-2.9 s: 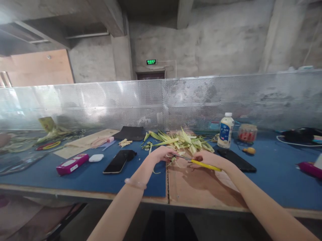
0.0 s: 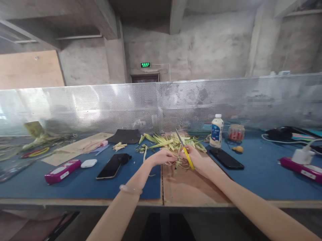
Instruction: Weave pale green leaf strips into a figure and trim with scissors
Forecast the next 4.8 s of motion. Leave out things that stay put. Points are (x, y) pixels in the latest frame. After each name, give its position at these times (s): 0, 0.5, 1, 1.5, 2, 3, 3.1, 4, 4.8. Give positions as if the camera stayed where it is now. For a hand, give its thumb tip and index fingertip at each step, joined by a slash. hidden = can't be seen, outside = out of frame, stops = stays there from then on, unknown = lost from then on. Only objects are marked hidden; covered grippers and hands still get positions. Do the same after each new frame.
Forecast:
scissors with red and yellow handles: (185, 150) (185, 150) (185, 150) (185, 151) (192, 154) (196, 175) (195, 174) hidden (191, 169)
woven pale green leaf figure: (177, 160) (177, 160) (177, 160) (176, 161) (172, 158) (176, 158) (176, 158) (176, 155) (174, 152)
left hand: (178, 159)/(174, 164) (177, 159)/(175, 162) (176, 161)/(176, 160) (176, 159)/(176, 159) (174, 154)/(174, 154) (176, 156)/(173, 152) (176, 156)/(173, 152) (176, 151)/(173, 149) (175, 152)/(175, 149)
right hand: (180, 150)/(179, 151) (180, 149)/(180, 152) (182, 153)/(185, 155) (181, 152)/(183, 155) (188, 156)/(188, 162) (193, 180)/(197, 187) (192, 179)/(196, 187) unknown

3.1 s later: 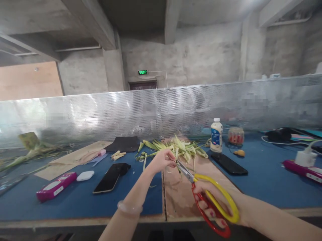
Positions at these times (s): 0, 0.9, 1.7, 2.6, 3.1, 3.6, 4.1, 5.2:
scissors with red and yellow handles: (199, 184) hidden (194, 178) (197, 178) (184, 155) (180, 149) (180, 151) (181, 152)
woven pale green leaf figure: (178, 166) (178, 163) (175, 160) (173, 156) (167, 152) (168, 152) (171, 153) (172, 155)
left hand: (178, 165)/(174, 160) (177, 159)/(174, 156) (176, 160)/(176, 157) (173, 155)/(174, 154) (169, 151)/(166, 145) (171, 151)/(165, 143) (173, 153)/(168, 142) (173, 156)/(168, 143)

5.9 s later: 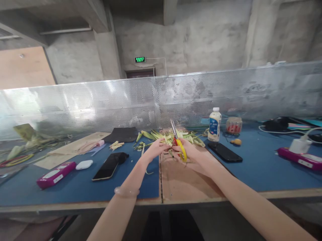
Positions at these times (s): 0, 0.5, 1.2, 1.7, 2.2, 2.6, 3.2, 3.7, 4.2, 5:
scissors with red and yellow handles: (178, 141) (177, 142) (178, 142) (180, 140) (179, 142) (179, 141) (180, 139) (181, 141) (181, 159) (181, 159)
woven pale green leaf figure: (170, 148) (168, 145) (168, 145) (168, 146) (168, 146) (168, 147) (168, 146) (163, 138) (164, 137) (163, 145)
left hand: (170, 146)/(167, 138) (171, 148)/(170, 141) (171, 148)/(171, 140) (171, 148)/(171, 140) (171, 148)/(171, 140) (171, 146)/(172, 141) (172, 147)/(171, 140) (167, 139)/(163, 132) (167, 138)/(166, 139) (165, 144)/(165, 145)
right hand: (172, 141)/(170, 146) (173, 139)/(170, 143) (173, 141)/(171, 144) (172, 143)/(174, 142) (172, 148)/(175, 142) (172, 146)/(176, 141) (173, 142)/(174, 140) (179, 141)/(180, 141) (180, 140)/(180, 144) (170, 146)/(170, 149)

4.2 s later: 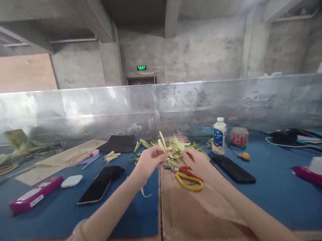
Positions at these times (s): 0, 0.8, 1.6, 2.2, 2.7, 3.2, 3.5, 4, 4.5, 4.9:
woven pale green leaf figure: (166, 153) (164, 160) (165, 171) (165, 172) (165, 172) (165, 171) (166, 175) (167, 177) stops
left hand: (169, 154)/(168, 155) (166, 159)/(166, 160) (170, 169)/(169, 166) (167, 168)/(166, 165) (168, 169)/(168, 166) (167, 169)/(167, 164) (166, 169)/(158, 157) (166, 171)/(168, 176) (168, 172)/(167, 176) (167, 171)/(167, 178)
right hand: (183, 155)/(183, 159) (171, 161)/(172, 165) (171, 167)/(174, 174) (171, 172)/(171, 174) (169, 169)/(175, 177) (171, 175)/(169, 170) (171, 170)/(172, 175) (169, 171)/(176, 177) (169, 173)/(169, 170) (170, 170)/(173, 174)

